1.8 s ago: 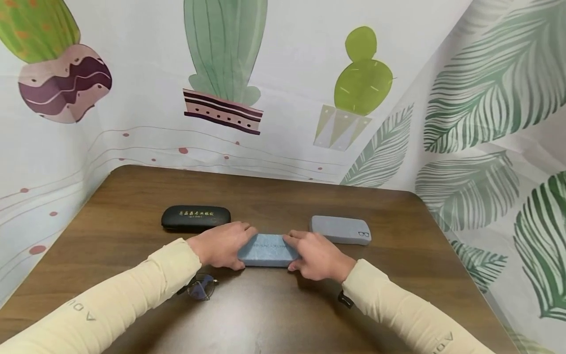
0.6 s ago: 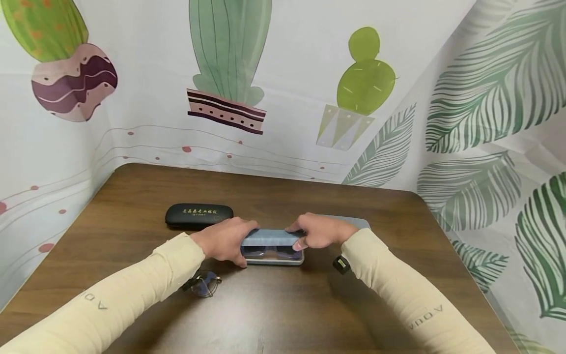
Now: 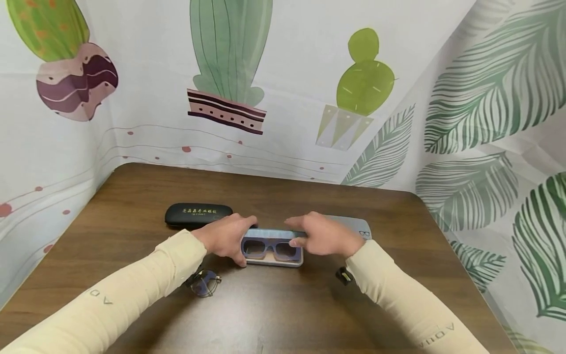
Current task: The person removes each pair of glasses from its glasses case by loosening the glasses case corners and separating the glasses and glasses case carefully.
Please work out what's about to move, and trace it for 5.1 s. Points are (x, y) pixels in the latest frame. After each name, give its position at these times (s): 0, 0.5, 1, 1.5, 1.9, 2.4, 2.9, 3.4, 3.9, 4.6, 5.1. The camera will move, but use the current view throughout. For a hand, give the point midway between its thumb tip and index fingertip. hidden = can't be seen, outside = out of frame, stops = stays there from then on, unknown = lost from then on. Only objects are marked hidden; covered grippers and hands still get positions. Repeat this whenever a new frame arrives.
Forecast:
blue thick-framed sunglasses: (271, 251) (271, 251) (262, 248) (265, 247) (267, 244) (270, 239) (271, 229) (280, 206) (281, 202) (276, 208) (276, 211)
right hand: (288, 235) (274, 257) (272, 253) (278, 255) (282, 252) (284, 244) (286, 231) (293, 210) (292, 205) (283, 208) (281, 211)

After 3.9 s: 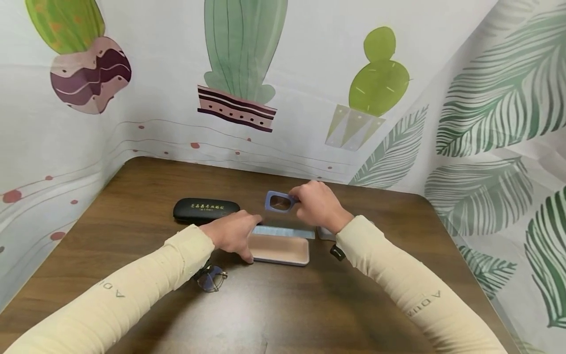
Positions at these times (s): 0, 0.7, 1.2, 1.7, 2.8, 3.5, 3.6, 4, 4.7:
blue thick-framed sunglasses: (290, 202) (284, 207) (284, 210) stops
right hand: (300, 204) (291, 207) (288, 210) (285, 213) (284, 209) (289, 233) (288, 234) (288, 234) (287, 240)

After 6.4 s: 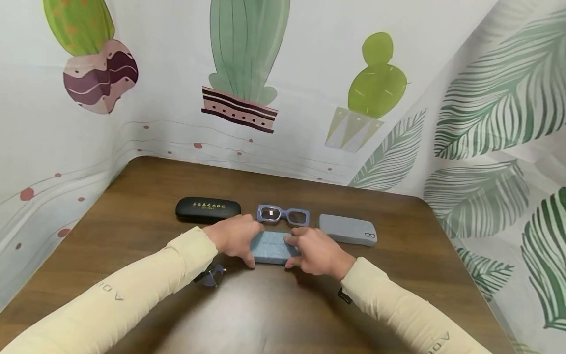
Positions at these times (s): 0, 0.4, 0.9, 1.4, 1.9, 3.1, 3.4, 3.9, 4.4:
blue thick-framed sunglasses: (283, 214) (283, 214) (283, 214) (280, 214) (279, 218) (284, 209) (288, 212) (280, 266) (263, 294)
right hand: (287, 252) (286, 254) (287, 253) (283, 219) (286, 219) (290, 206) (293, 211) (284, 266) (273, 290)

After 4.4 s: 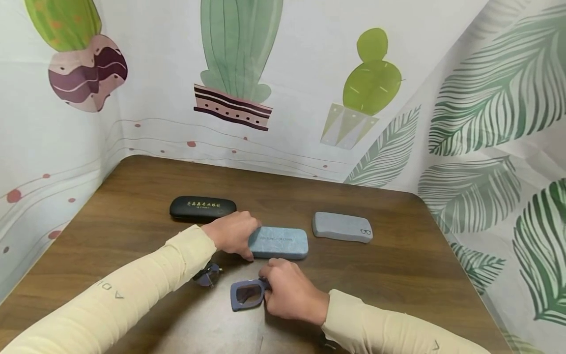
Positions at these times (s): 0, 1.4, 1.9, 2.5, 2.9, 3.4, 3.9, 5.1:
light blue textured glasses case: (277, 243) (258, 221) stops
gray glasses case: (342, 226) (349, 223) (352, 221) (358, 221) (359, 218) (361, 218) (361, 218) (356, 223)
black and green sunglasses with blue lenses: hidden hidden hidden (343, 224) (343, 224) (338, 225) (342, 225) (335, 289)
left hand: (257, 249) (322, 226) stops
right hand: (269, 290) (352, 227) (353, 225) (356, 213) (349, 225) (351, 228) (355, 223) (347, 283)

